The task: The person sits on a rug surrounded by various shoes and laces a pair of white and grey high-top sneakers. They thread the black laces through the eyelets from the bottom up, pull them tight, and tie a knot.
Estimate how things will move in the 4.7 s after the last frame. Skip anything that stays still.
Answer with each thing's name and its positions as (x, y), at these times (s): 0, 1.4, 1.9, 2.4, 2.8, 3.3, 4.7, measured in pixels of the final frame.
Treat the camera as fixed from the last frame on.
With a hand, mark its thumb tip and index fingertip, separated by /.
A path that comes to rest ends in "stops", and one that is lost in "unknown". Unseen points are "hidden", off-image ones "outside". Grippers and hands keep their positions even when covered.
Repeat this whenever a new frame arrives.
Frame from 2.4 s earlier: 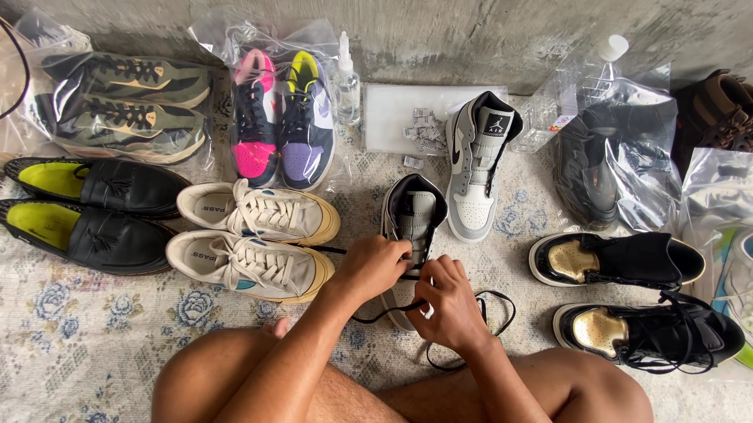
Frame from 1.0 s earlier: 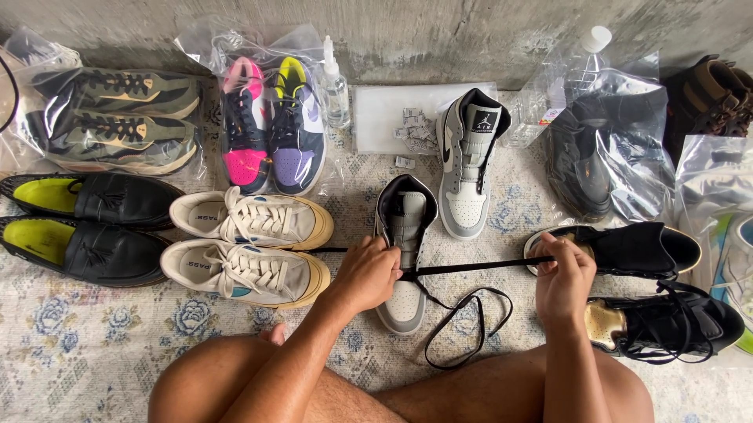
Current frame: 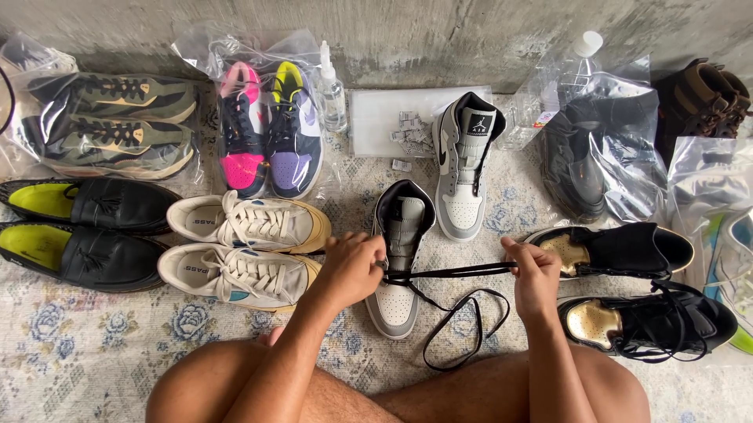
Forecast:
black shoelace: (438, 275) (428, 277) (433, 276) (427, 286) (427, 302) (429, 302) (419, 296)
left hand: (372, 268)/(378, 263) (359, 276)/(349, 280) (384, 284)/(376, 280) (389, 273)/(394, 281) (401, 285)/(391, 282) (392, 276)/(391, 290) (394, 286)/(380, 292)
right hand: (509, 242)/(510, 271) (489, 243)/(500, 276) (512, 235)/(512, 260) (465, 279)/(478, 302) (353, 371)/(372, 380) (344, 388)/(340, 378) (425, 306)/(424, 282)

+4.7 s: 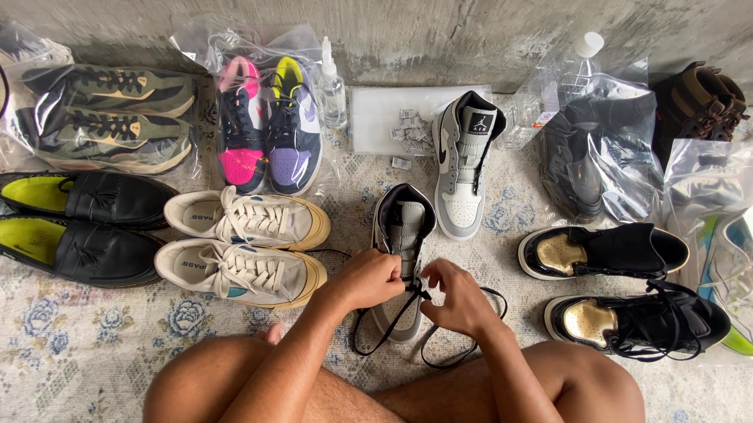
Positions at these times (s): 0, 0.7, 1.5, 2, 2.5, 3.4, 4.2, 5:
black shoelace: (419, 294) (418, 294) (429, 280) (417, 283) (416, 285) (424, 282) (418, 285) (413, 293)
left hand: (394, 283)/(381, 290) (388, 285)/(385, 289) (388, 289)/(375, 292) (357, 292)/(341, 293) (353, 273)/(342, 272) (382, 282)/(379, 275) (370, 276)/(370, 277) (384, 286)/(380, 283)
right hand: (424, 304)/(423, 280) (396, 346)/(378, 334) (514, 251)/(498, 255) (488, 250)/(475, 249) (458, 256)/(452, 258) (454, 253)/(451, 256) (431, 263)/(436, 285) (415, 275)/(425, 287)

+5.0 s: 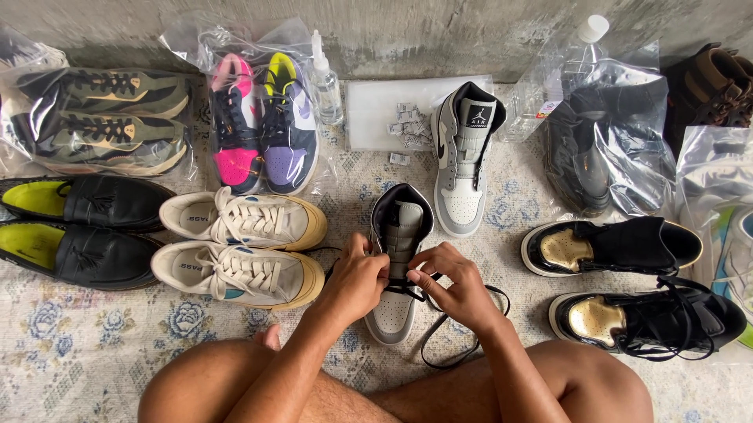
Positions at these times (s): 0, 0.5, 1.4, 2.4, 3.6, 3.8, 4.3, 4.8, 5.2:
black shoelace: (411, 290) (399, 284) (392, 284) (400, 281) (413, 286) (413, 286) (411, 282) (407, 285) (405, 285)
left hand: (382, 282)/(378, 280) (338, 284)/(334, 278) (366, 282)/(360, 265) (339, 284)/(337, 291) (398, 280)/(394, 275) (396, 283)/(391, 277) (393, 284)/(389, 289) (384, 289)/(377, 293) (380, 287)/(373, 293)
right hand: (410, 273)/(421, 284) (404, 272)/(417, 285) (397, 276)/(411, 287) (414, 265)/(417, 286) (425, 300)/(434, 304) (427, 301)/(432, 304) (415, 271)/(427, 261) (414, 273)/(429, 267) (417, 295)/(425, 297)

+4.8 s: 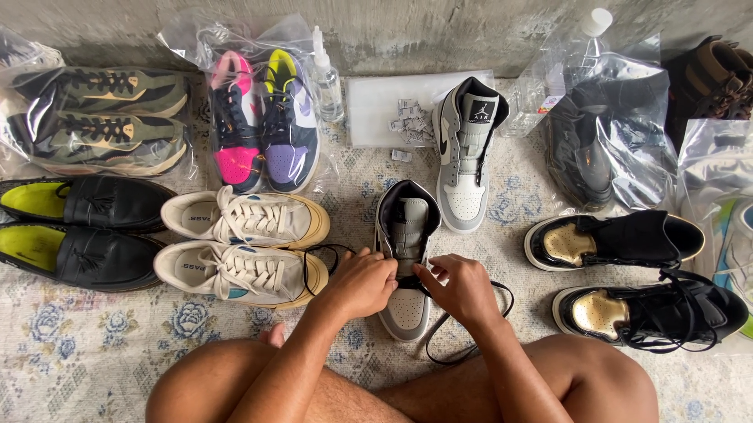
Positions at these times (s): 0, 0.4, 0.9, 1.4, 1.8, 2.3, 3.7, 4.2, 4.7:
white and grey high-top sneaker: (406, 258) (407, 259) (407, 259) (407, 258) (407, 262) (412, 268) (401, 281) (401, 281) (403, 261)
black shoelace: (411, 282) (409, 283) (409, 283) (404, 280) (405, 285) (421, 286) (413, 316) (411, 295) (456, 275)
left hand: (387, 287)/(381, 291) (384, 285)/(377, 291) (378, 285)/(370, 288) (383, 278)/(376, 284) (396, 281)/(373, 290) (390, 278)/(383, 287) (385, 303)/(393, 284) (356, 245)/(367, 239) (413, 303)/(402, 306)
right hand: (418, 271)/(432, 264) (422, 292)/(429, 294) (427, 292)/(432, 295) (414, 281)/(417, 290) (417, 285)/(418, 294) (445, 269)/(452, 301) (415, 320)/(410, 307) (452, 277)/(437, 281) (596, 232)/(584, 240)

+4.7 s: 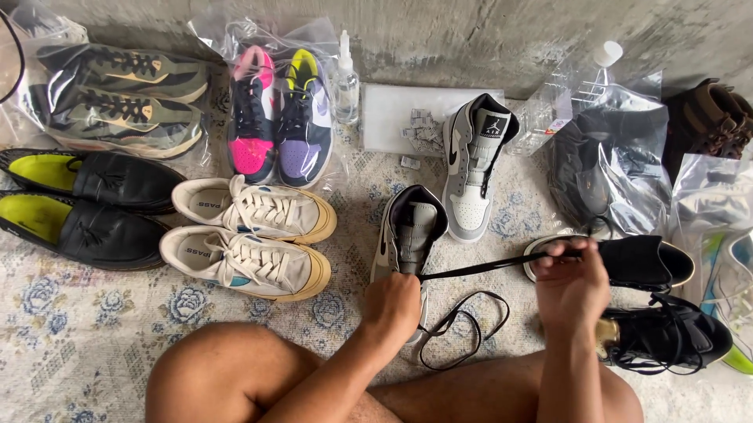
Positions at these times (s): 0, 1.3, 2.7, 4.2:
black shoelace: (459, 274) (420, 283) (417, 296) (436, 291)
left hand: (414, 300)/(403, 302) (395, 271)/(379, 296) (234, 232)/(250, 274) (398, 255)/(394, 252)
right hand: (595, 241)/(584, 247) (429, 305)/(426, 294) (449, 289)/(446, 305) (495, 350)/(497, 352)

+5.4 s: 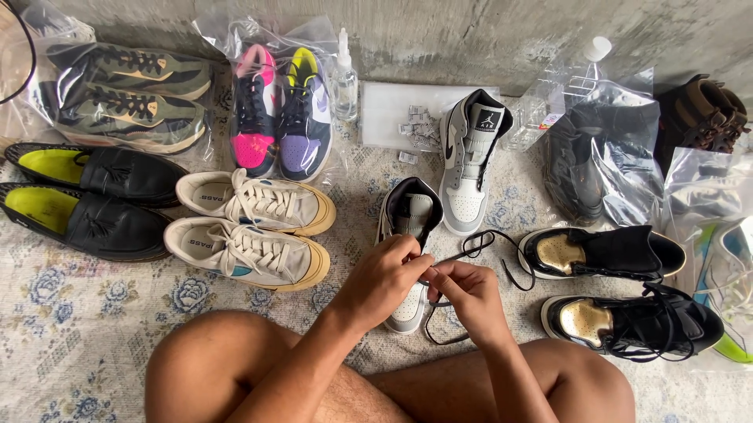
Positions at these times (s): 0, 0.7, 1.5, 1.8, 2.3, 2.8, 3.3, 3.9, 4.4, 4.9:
black shoelace: (431, 278) (400, 278) (399, 279) (400, 280) (399, 281) (396, 281) (402, 281) (413, 285) (404, 282) (432, 289)
left hand: (419, 263)/(424, 269) (379, 271)/(386, 262) (389, 268)/(388, 260) (390, 269)/(388, 260) (382, 270)/(382, 262) (382, 267)/(383, 260) stops
right hand: (428, 272)/(423, 286) (408, 270)/(401, 267) (411, 277)/(400, 269) (411, 276)/(401, 268) (411, 273)/(413, 260) (401, 265)/(402, 267) (413, 267)/(413, 267) (427, 253)/(422, 255) (411, 261)/(408, 261) (498, 259)/(491, 255)

